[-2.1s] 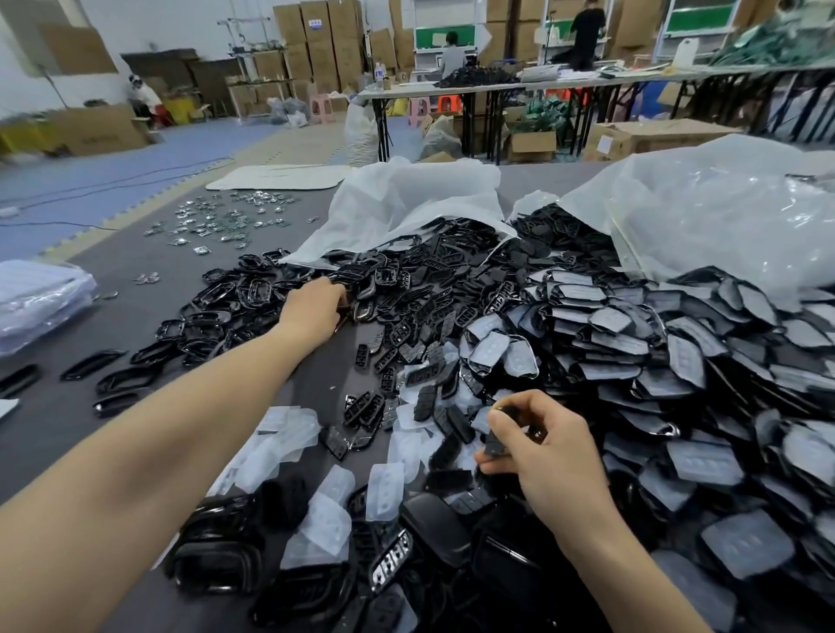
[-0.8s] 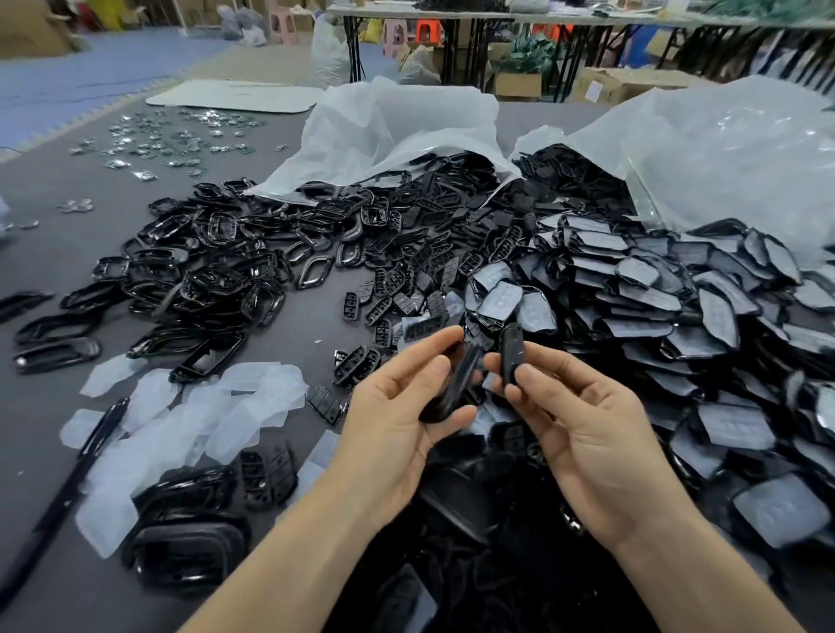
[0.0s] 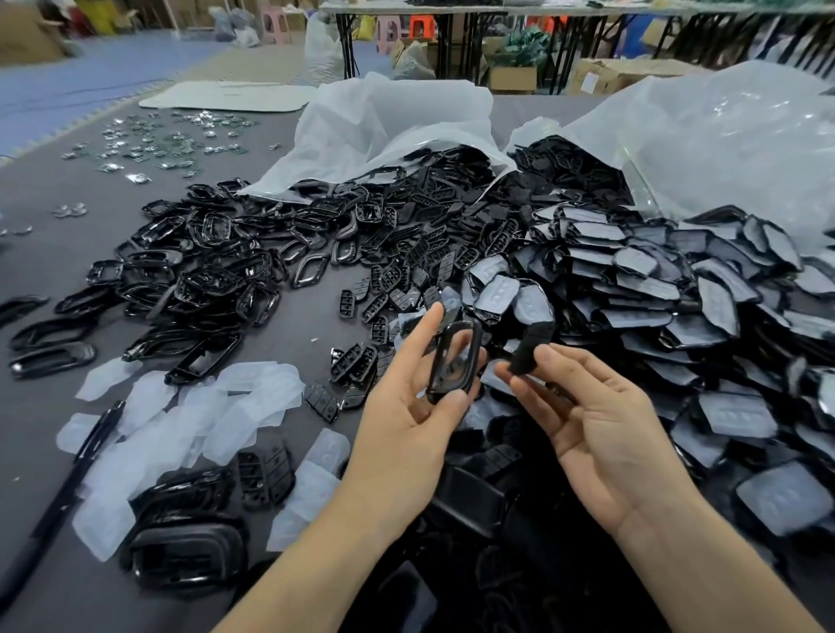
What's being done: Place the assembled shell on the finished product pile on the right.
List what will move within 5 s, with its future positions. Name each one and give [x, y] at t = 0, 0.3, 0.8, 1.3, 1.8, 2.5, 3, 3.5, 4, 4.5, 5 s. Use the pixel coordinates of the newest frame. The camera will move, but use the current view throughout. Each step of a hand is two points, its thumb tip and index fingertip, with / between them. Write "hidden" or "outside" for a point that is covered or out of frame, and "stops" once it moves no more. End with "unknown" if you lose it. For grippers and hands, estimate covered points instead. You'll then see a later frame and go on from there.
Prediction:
glossy black key shell frame: [454, 359] [468, 350] [473, 346] [494, 363] [488, 363] [504, 375] [511, 379] [508, 378] [489, 386] [487, 380] [487, 398]
black button insert: [531, 347] [526, 349] [533, 350] [537, 353] [493, 366] [506, 379] [511, 381] [508, 381] [489, 388] [488, 383] [487, 398]
left hand: [467, 394]/[457, 303] [468, 388]/[468, 330] [459, 379]/[462, 328] [472, 381]/[482, 343] [470, 387]/[486, 352] [486, 400]/[507, 364] [485, 395]/[514, 377] [479, 384]/[493, 377] [476, 382]/[488, 380] [471, 376]/[475, 383] [486, 377]/[475, 409]
right hand: [536, 355]/[533, 354] [535, 360]/[538, 350] [552, 351]/[529, 347] [535, 348]/[548, 357] [511, 363]/[510, 341] [512, 368]/[518, 357] [510, 381]/[510, 370] [521, 363]/[529, 384] [499, 392]/[518, 396] [508, 381]/[514, 385] [518, 371]/[513, 363]

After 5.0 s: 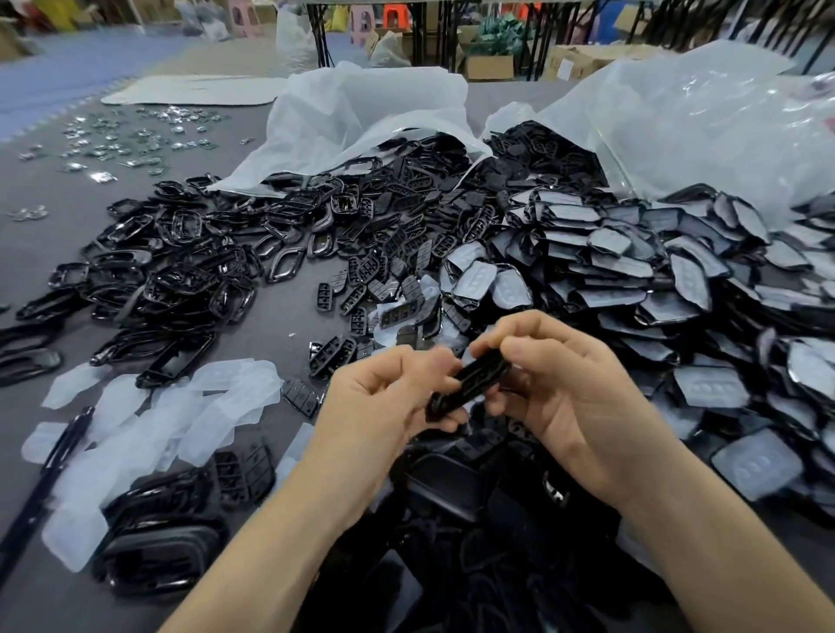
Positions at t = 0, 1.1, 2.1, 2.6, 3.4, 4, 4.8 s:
glossy black key shell frame: [467, 384] [319, 345] [343, 349] [377, 348] [424, 356] [439, 364] [448, 367]
black button insert: [467, 384] [319, 343] [342, 345] [377, 346] hidden hidden hidden
translucent protective film: hidden hidden [498, 323] [494, 331] [444, 379] [454, 380] [462, 385]
left hand: [465, 363]/[456, 395] [316, 339]/[302, 315] [338, 342]/[334, 315] [374, 336]/[388, 313] [432, 351]/[443, 319] [443, 361]/[465, 321] [452, 368]/[483, 335]
right hand: [497, 355]/[492, 348] [407, 419]/[357, 392] [510, 332]/[501, 310] [508, 330]/[498, 328] [454, 357]/[456, 358] [459, 359]/[469, 369] [465, 377]/[478, 361]

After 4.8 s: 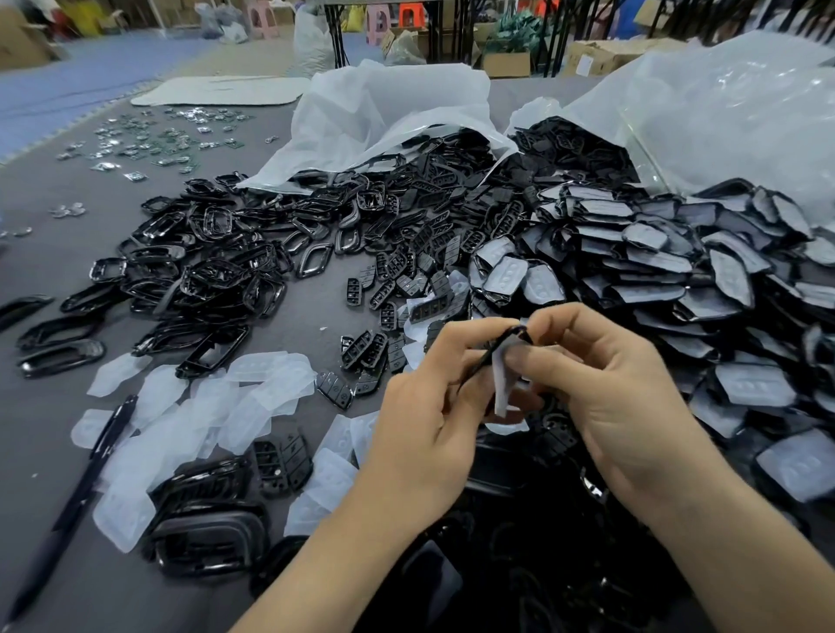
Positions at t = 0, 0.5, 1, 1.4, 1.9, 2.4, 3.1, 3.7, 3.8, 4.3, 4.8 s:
glossy black key shell frame: [489, 359] [499, 383] [495, 395] [496, 404] [489, 370] [498, 369] [509, 360] [513, 353] [528, 351] [481, 340] [480, 343]
translucent protective film: [504, 376] [502, 383] [499, 399] [499, 410] [492, 373] [500, 370] [510, 361] [513, 354] [529, 352] hidden hidden
left hand: [492, 361]/[525, 327] [506, 356]/[528, 346] [501, 377]/[538, 344] [494, 377]/[499, 372] [484, 351]/[495, 363] [476, 353]/[500, 350] [489, 342]/[502, 326] [499, 366]/[518, 321] [514, 370]/[521, 336] [446, 329]/[476, 329] [441, 321]/[476, 332]
right hand: [509, 368]/[520, 352] [513, 373]/[537, 384] [504, 369]/[522, 392] [500, 387]/[522, 399] [514, 346]/[508, 370] [523, 335]/[514, 368] [532, 328]/[522, 357] [528, 329]/[524, 326] [537, 329]/[540, 327] [524, 346]/[510, 345] [525, 349]/[488, 333]

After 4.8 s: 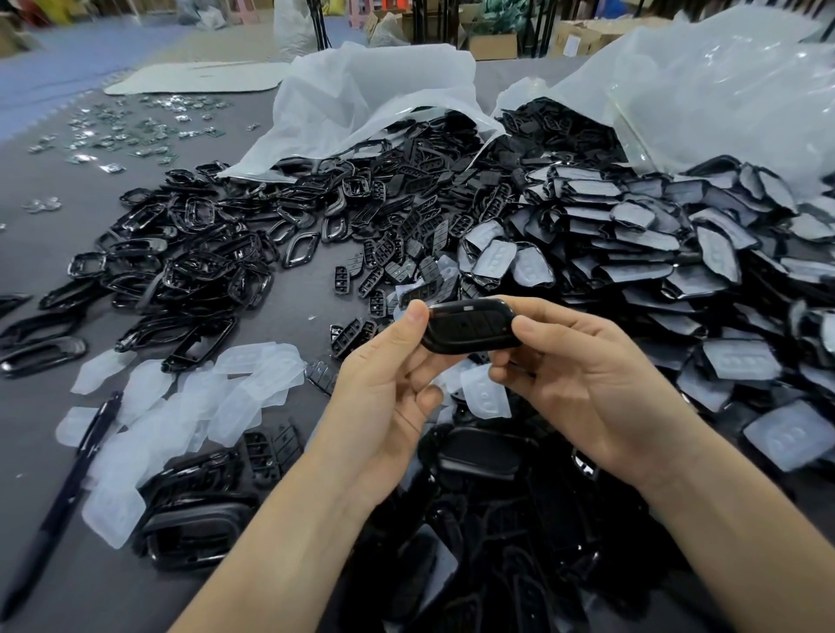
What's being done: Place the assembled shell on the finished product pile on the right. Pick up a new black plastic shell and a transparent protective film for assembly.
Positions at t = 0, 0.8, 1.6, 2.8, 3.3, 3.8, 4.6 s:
glossy black key shell frame: [470, 326] [467, 328] [498, 319] hidden [739, 331] stops
translucent protective film: hidden hidden [499, 314] hidden [739, 328] stops
black button insert: hidden hidden hidden hidden [294, 303] [304, 266] [276, 297]
left hand: [429, 305]/[465, 315] [425, 308]/[424, 313] [471, 328]/[494, 318] [361, 328]/[374, 293] [289, 319]/[269, 247] [307, 282]/[279, 208] [258, 302]/[269, 300]
right hand: [514, 330]/[477, 315] [510, 329]/[474, 313] [539, 309]/[517, 307] [686, 274]/[683, 268] [336, 265]/[323, 253] [306, 252]/[289, 244] [361, 278]/[341, 276]

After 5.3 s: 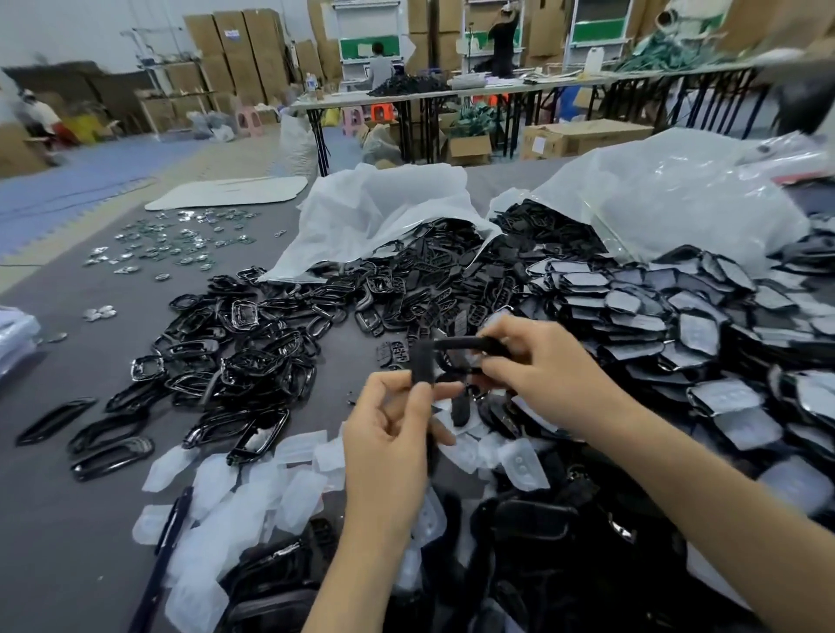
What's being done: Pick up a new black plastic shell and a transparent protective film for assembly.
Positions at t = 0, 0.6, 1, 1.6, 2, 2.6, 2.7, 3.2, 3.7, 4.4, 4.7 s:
black button insert: [423, 363] [536, 425] [538, 416] [552, 388] [556, 396] [544, 408] [544, 409] [549, 423] [568, 435] [546, 442] [539, 441]
glossy black key shell frame: [467, 358] [549, 425] [540, 441] [530, 415] [490, 393] [492, 391] [495, 390] [531, 407] [513, 422] [541, 431] [538, 436]
left hand: [427, 379]/[430, 385] [528, 431]/[531, 452] [505, 411]/[507, 385] [539, 439]/[528, 394] [495, 411]/[460, 360] [497, 412]/[462, 361] [504, 413]/[466, 362] [537, 430]/[517, 369] [493, 429]/[511, 407] [525, 438]/[556, 418] [525, 438]/[532, 408]
right hand: [477, 358]/[469, 354] [547, 428]/[538, 406] [566, 429]/[547, 421] [583, 401]/[570, 402] [576, 400]/[566, 406] [570, 417]/[549, 401] [571, 416]/[547, 402] [567, 414]/[549, 400] [566, 423]/[544, 421] [561, 438]/[521, 405] [555, 445]/[537, 425]

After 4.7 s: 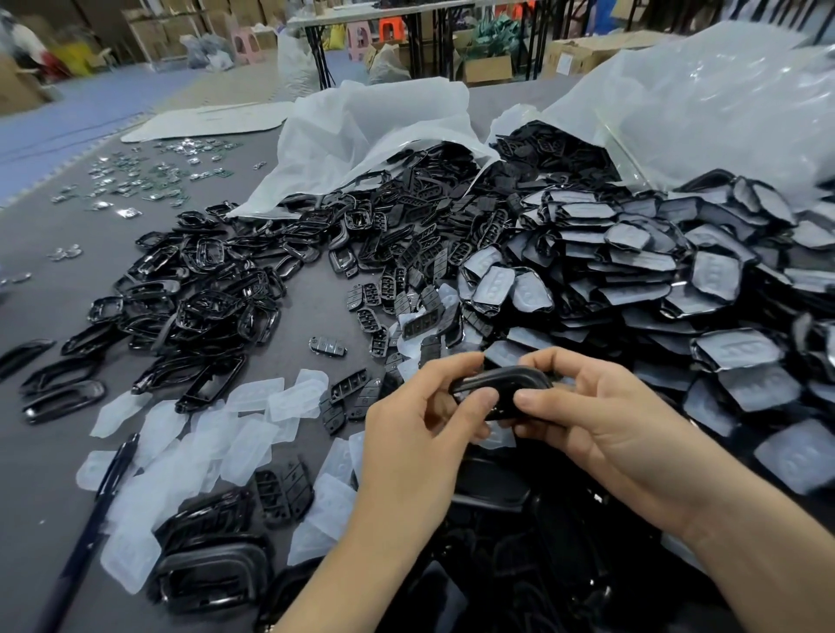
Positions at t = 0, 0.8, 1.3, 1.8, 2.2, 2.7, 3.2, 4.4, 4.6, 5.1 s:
black button insert: [502, 395] [494, 380] [492, 377] [501, 384] [504, 379] [486, 363] [471, 380] [483, 384] [420, 363] [388, 359]
glossy black key shell frame: [501, 389] [493, 373] [492, 370] [500, 377] [501, 373] [486, 356] [470, 379] [483, 384] [420, 362] [388, 359]
left hand: [490, 390]/[496, 358] [500, 385]/[494, 372] [482, 384]/[471, 396] [489, 386]/[483, 397] [500, 384]/[511, 369] [458, 366]/[480, 354] [456, 366]/[462, 335] [483, 388]/[489, 373] [414, 354]/[425, 350] [386, 364]/[388, 339]
right hand: [517, 401]/[503, 377] [511, 392]/[495, 373] [521, 371]/[496, 356] [533, 364]/[503, 372] [537, 359]/[513, 372] [523, 364]/[511, 360] [465, 422]/[478, 399] [475, 404]/[504, 395] [494, 382]/[507, 382] [485, 425]/[497, 409]

